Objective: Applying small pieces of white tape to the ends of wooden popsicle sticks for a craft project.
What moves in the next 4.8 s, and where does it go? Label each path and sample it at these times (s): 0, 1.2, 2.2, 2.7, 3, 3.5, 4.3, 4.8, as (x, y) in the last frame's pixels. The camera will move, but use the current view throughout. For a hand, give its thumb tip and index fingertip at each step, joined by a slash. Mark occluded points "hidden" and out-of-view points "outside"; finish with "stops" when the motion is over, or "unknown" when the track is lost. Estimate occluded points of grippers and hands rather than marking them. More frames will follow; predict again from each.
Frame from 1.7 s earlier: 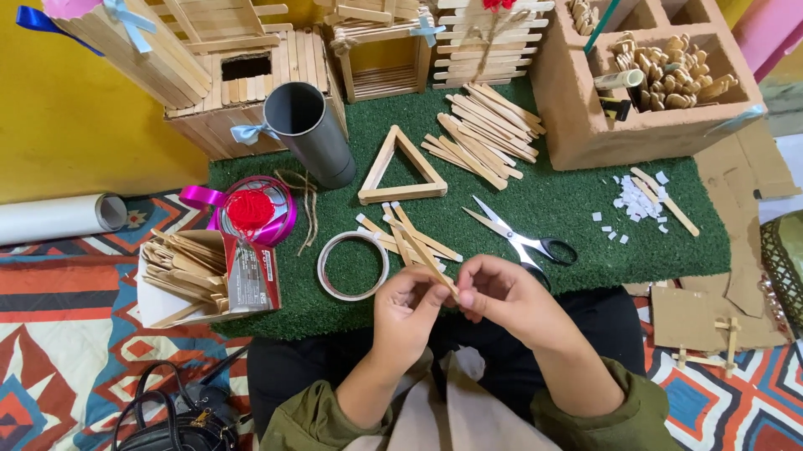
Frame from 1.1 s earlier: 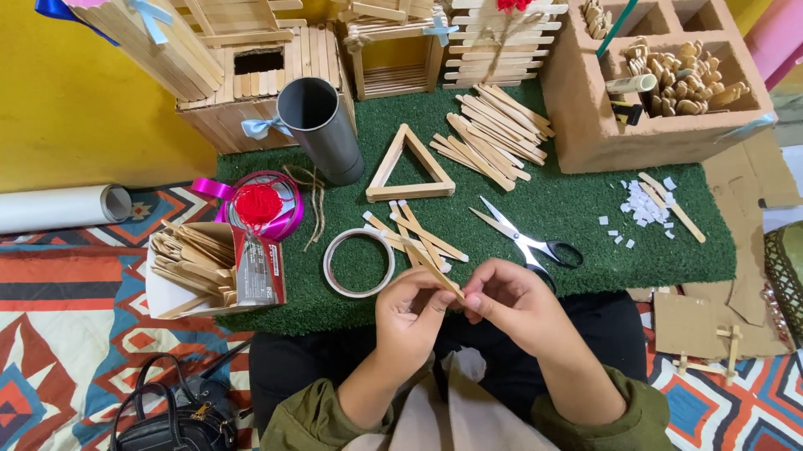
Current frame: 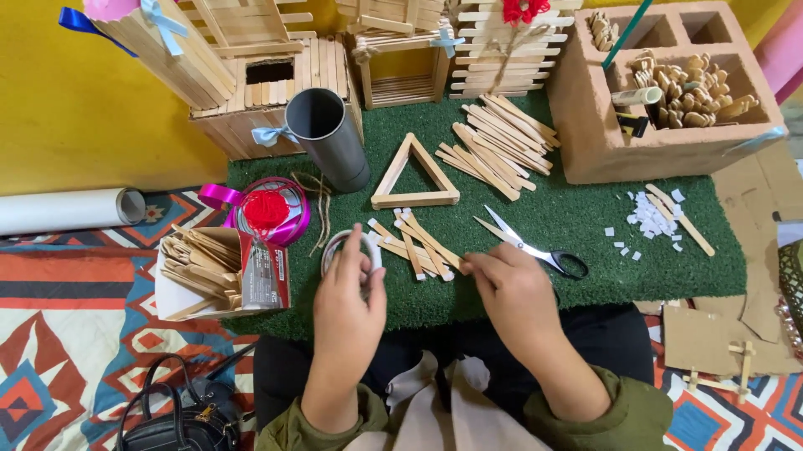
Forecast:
roll of white tape: (350, 256) (392, 300) (401, 294) (438, 324) (443, 327) (360, 258) stops
black-handled scissors: (529, 249) (454, 301) (521, 244) stops
wooden popsicle stick: hidden hidden hidden hidden hidden (481, 169) (407, 266) (404, 279)
left hand: (379, 274)/(360, 228) (392, 310)/(396, 282) (399, 312)/(395, 279) (434, 327)/(445, 284) (441, 332)/(451, 278) (385, 277)/(386, 225) (443, 279)/(448, 271) (444, 276)/(443, 283)
right hand: (473, 270)/(467, 261) (477, 357)/(467, 295) (532, 281)/(547, 244) (471, 293)/(470, 273) (457, 288)/(461, 285) (518, 189)/(528, 180) (459, 287)/(468, 273) (459, 278)/(458, 282)

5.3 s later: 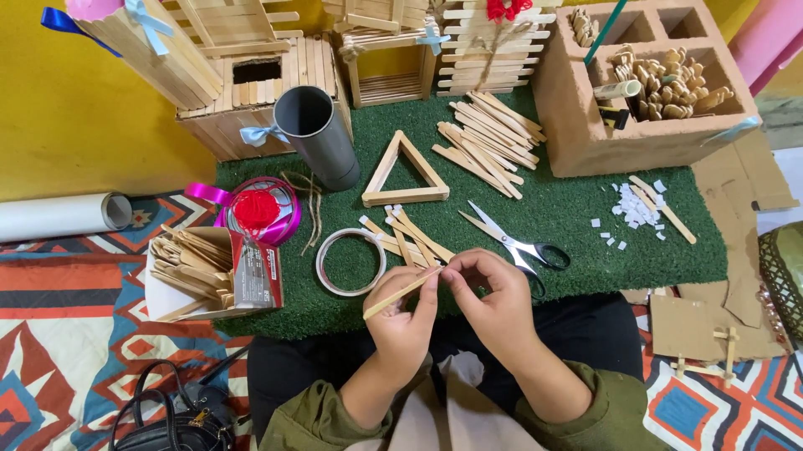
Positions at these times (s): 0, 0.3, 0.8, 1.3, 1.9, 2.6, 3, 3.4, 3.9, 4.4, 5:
roll of white tape: (350, 262) (350, 262) (350, 262) (350, 261) (342, 261) (363, 269) (362, 270) (369, 279) (406, 294) (414, 306) (417, 302)
black-handled scissors: (513, 244) (513, 244) (513, 244) (513, 244) (513, 244) (513, 244) (513, 244) (514, 253) (473, 301) (459, 310) (468, 295)
wooden popsicle stick: (401, 292) (406, 296) (395, 260) (459, 233) (456, 237) (454, 245) (448, 247) stops
left hand: (437, 280)/(435, 277) (437, 282)/(435, 278) (424, 271)/(426, 276) (391, 279)/(380, 234) (360, 276)/(361, 255) (363, 282)/(355, 254) (362, 283)/(346, 246) (372, 286)/(369, 265) (407, 306)/(409, 283) (413, 321)/(422, 302) (416, 324)/(419, 307)
right hand: (447, 278)/(448, 275) (449, 276)/(453, 277) (455, 271)/(449, 260) (497, 265)/(495, 258) (486, 273)/(489, 256) (491, 280)/(486, 273) (530, 269)/(524, 252) (540, 294)/(539, 249) (491, 365)/(484, 299) (504, 343)/(475, 301) (485, 335)/(480, 284)

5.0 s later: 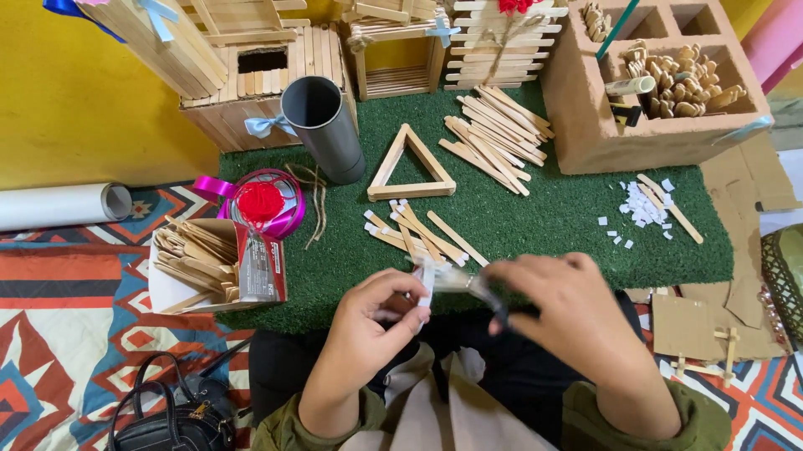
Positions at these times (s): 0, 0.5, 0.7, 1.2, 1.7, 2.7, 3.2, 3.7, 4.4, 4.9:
roll of white tape: (424, 294) (412, 294) (426, 300) (451, 309) (360, 252) stops
black-handled scissors: (477, 288) (529, 242) stops
wooden popsicle stick: (459, 239) (459, 239) (459, 239) (459, 239) (458, 238) (447, 319) (449, 312) (453, 325) (451, 338) (444, 302)
left hand: (422, 317)/(425, 300) (411, 310)/(411, 268) (422, 316)/(426, 270) (446, 331)/(449, 269) (387, 272)/(372, 220) (450, 303)/(458, 291) (449, 298)/(452, 289) (453, 306)/(459, 303) (459, 321)/(461, 316) (443, 287)/(439, 281)
right hand: (490, 329)/(487, 277) (549, 285)/(548, 247) (517, 258)/(510, 237) (454, 274)/(458, 275) (475, 260)/(478, 240) (462, 280)/(458, 280) (459, 278)/(455, 277) (458, 287)/(465, 272) (465, 299)/(463, 297) (457, 301)/(456, 271)

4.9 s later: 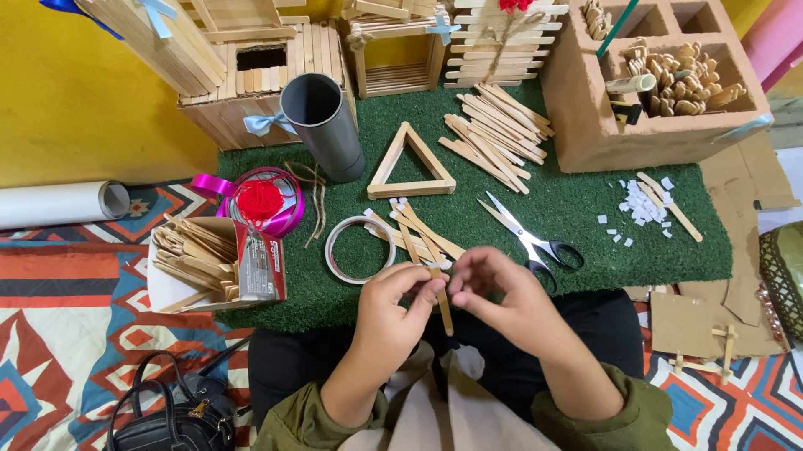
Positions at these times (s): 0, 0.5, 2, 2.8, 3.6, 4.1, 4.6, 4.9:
roll of white tape: (360, 249) (360, 249) (399, 271) (414, 275) (438, 292) (459, 318) (391, 256) (353, 238)
black-handled scissors: (528, 238) (528, 238) (466, 276) (460, 288) (520, 238) stops
wooden popsicle stick: (443, 302) (462, 269) (475, 243) stops
left hand: (442, 287)/(438, 281) (434, 276)/(416, 243) (401, 287)/(401, 260) (414, 305)/(426, 281) (431, 314)/(433, 277) (456, 330)/(459, 265) (403, 286)/(330, 233) (374, 260)/(364, 208)
right hand: (456, 301)/(455, 271) (465, 278)/(463, 265) (498, 323)/(477, 270) (504, 305)/(474, 279) (526, 257)/(518, 237) (461, 277)/(468, 273) (522, 192)/(530, 180) (536, 194)/(545, 189)

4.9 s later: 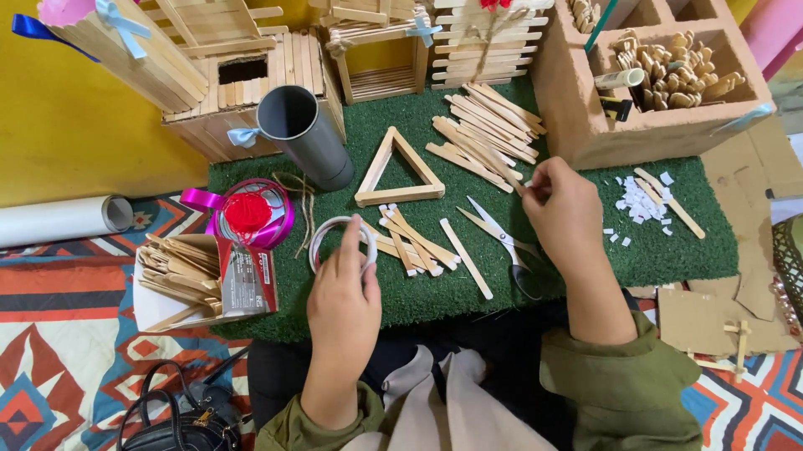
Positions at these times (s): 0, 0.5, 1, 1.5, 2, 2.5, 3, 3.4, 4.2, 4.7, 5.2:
roll of white tape: (343, 248) (343, 252) (343, 252) (343, 252) (343, 252) (343, 252) (343, 252) (343, 252) (349, 255) (342, 252) (368, 252)
wooden popsicle stick: (496, 167) (412, 283) (436, 299) (431, 298) (435, 299) (454, 380) (445, 341) (393, 303) (476, 244) (480, 254) (475, 250)
left hand: (367, 268)/(354, 217) (418, 281)/(426, 274) (441, 313)/(441, 311) (441, 307)/(440, 307) (441, 311)/(445, 301) (469, 365)/(474, 377) (456, 328)/(465, 339) (428, 282)/(393, 237) (388, 278)/(382, 243) (360, 269)/(371, 238) (373, 272)/(367, 232)
right hand: (530, 195)/(538, 190) (454, 315)/(454, 297) (452, 281)/(449, 280) (445, 285)/(446, 281) (446, 283)/(450, 282) (471, 332)/(467, 326) (470, 282)/(446, 274) (491, 275)/(488, 264) (498, 271)/(499, 258) (511, 258)/(513, 243) (556, 282)/(547, 247)

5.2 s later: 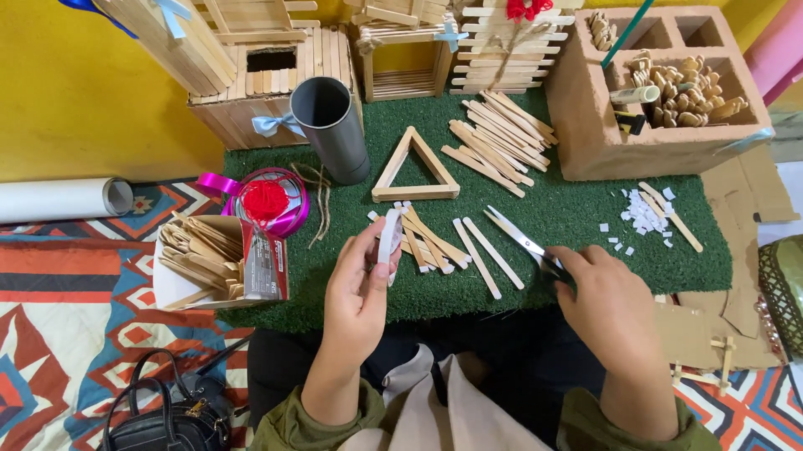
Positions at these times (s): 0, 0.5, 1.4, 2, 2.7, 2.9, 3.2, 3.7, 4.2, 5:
roll of white tape: (389, 244) (390, 250) (425, 272) (423, 275) (426, 291) (441, 296) (453, 302) (385, 259) (420, 281) (401, 279)
black-handled scissors: (534, 249) (494, 270) (468, 289) (473, 292) (541, 242) (554, 236) stops
wooden popsicle stick: (493, 253) (493, 253) (493, 253) (493, 253) (493, 253) (493, 253) (493, 253) (499, 251) (463, 261) (419, 268)
left hand: (391, 265)/(388, 225) (395, 270)/(394, 256) (421, 300)/(430, 280) (424, 301)/(431, 283) (421, 305)/(419, 274) (436, 316)/(438, 282) (452, 315)/(457, 283) (382, 279)/(360, 233) (456, 306)/(452, 265) (438, 288)/(427, 286)
right hand: (563, 287)/(555, 252) (519, 307)/(497, 263) (502, 323)/(478, 280) (510, 315)/(483, 285) (557, 290)/(557, 254) (513, 284)/(508, 260) (465, 297)/(469, 288) (518, 278)/(529, 266) (491, 296)/(509, 283) (465, 301)/(466, 303)

